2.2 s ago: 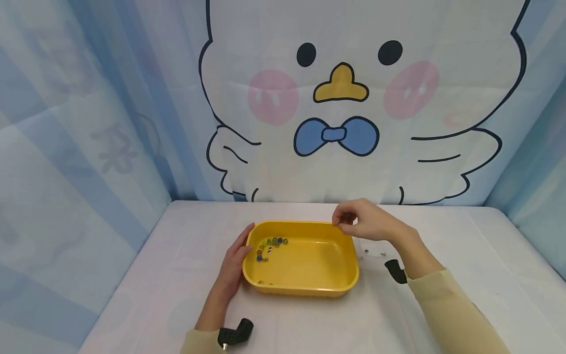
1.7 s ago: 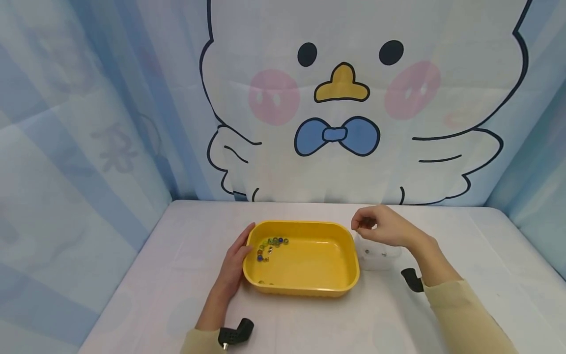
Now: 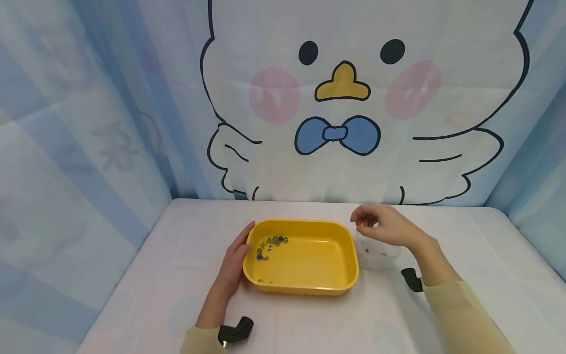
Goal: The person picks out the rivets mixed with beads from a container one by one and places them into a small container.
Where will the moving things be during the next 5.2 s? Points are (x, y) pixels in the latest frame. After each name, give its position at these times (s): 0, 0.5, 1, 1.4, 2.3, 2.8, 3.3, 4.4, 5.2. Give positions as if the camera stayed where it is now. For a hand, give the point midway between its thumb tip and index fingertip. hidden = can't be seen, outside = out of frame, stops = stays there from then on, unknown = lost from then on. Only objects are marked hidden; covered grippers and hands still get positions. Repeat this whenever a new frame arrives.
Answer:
right hand: (356, 226) (338, 219) (320, 216) (305, 215) (278, 228) (271, 237) (268, 242) (269, 256) (269, 261)

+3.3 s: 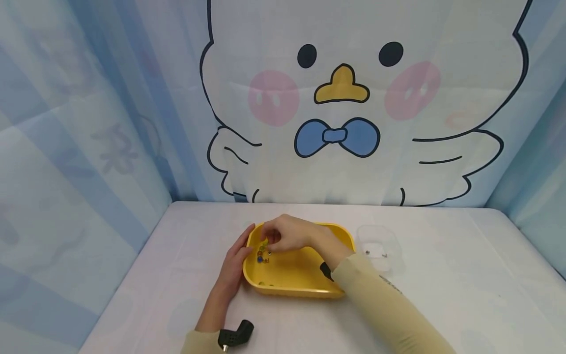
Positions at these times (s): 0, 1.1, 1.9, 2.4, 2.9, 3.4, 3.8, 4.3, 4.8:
small metal rivet: (267, 261) hidden hidden hidden hidden hidden (265, 255) (265, 250) (274, 232)
right hand: (268, 245) (269, 258) (269, 263) (273, 263) (276, 261) (274, 257) (270, 256) (271, 249) (279, 233)

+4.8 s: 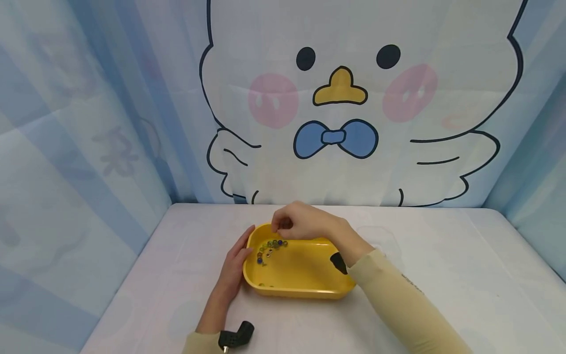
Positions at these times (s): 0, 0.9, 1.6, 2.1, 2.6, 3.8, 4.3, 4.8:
small metal rivet: (274, 233) (304, 223) (338, 224) (352, 229) (362, 236) hidden hidden hidden
right hand: (279, 234) (308, 225) (340, 225) (355, 230) (364, 236) (364, 238) (362, 233) (351, 228)

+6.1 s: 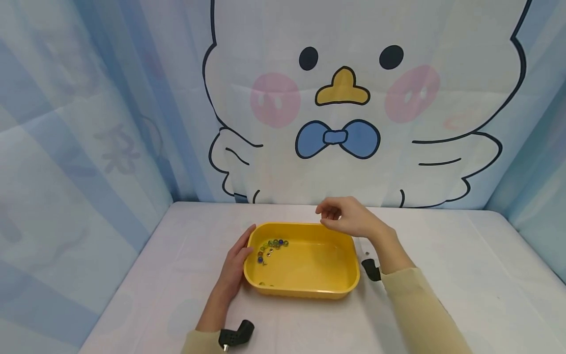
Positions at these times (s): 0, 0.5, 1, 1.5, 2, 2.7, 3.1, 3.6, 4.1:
right hand: (321, 219) (313, 217) (300, 218) (284, 230) (276, 238) (277, 248) (274, 253) (270, 260) (266, 265)

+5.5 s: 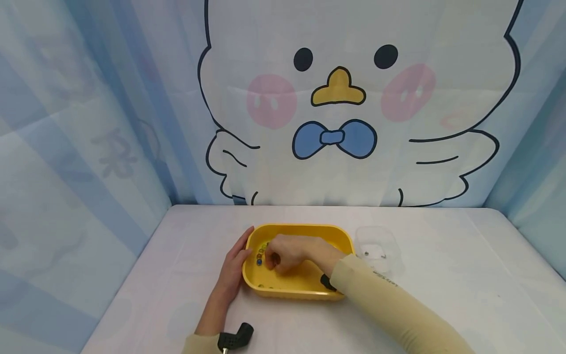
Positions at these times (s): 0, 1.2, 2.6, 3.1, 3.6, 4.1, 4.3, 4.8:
small metal rivet: (268, 267) (267, 262) (283, 237) (301, 227) (326, 223) (351, 231) (358, 234) (364, 235)
right hand: (276, 268) (274, 261) (289, 237) (308, 227) (332, 223) (355, 231) (363, 235) (367, 236)

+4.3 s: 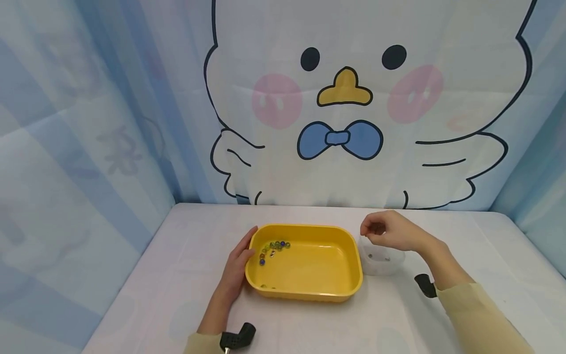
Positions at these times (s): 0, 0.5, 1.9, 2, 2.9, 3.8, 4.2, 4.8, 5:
right hand: (367, 236) (372, 238) (335, 220) (330, 219) (298, 224) (284, 234) (280, 240) (279, 247) (278, 251)

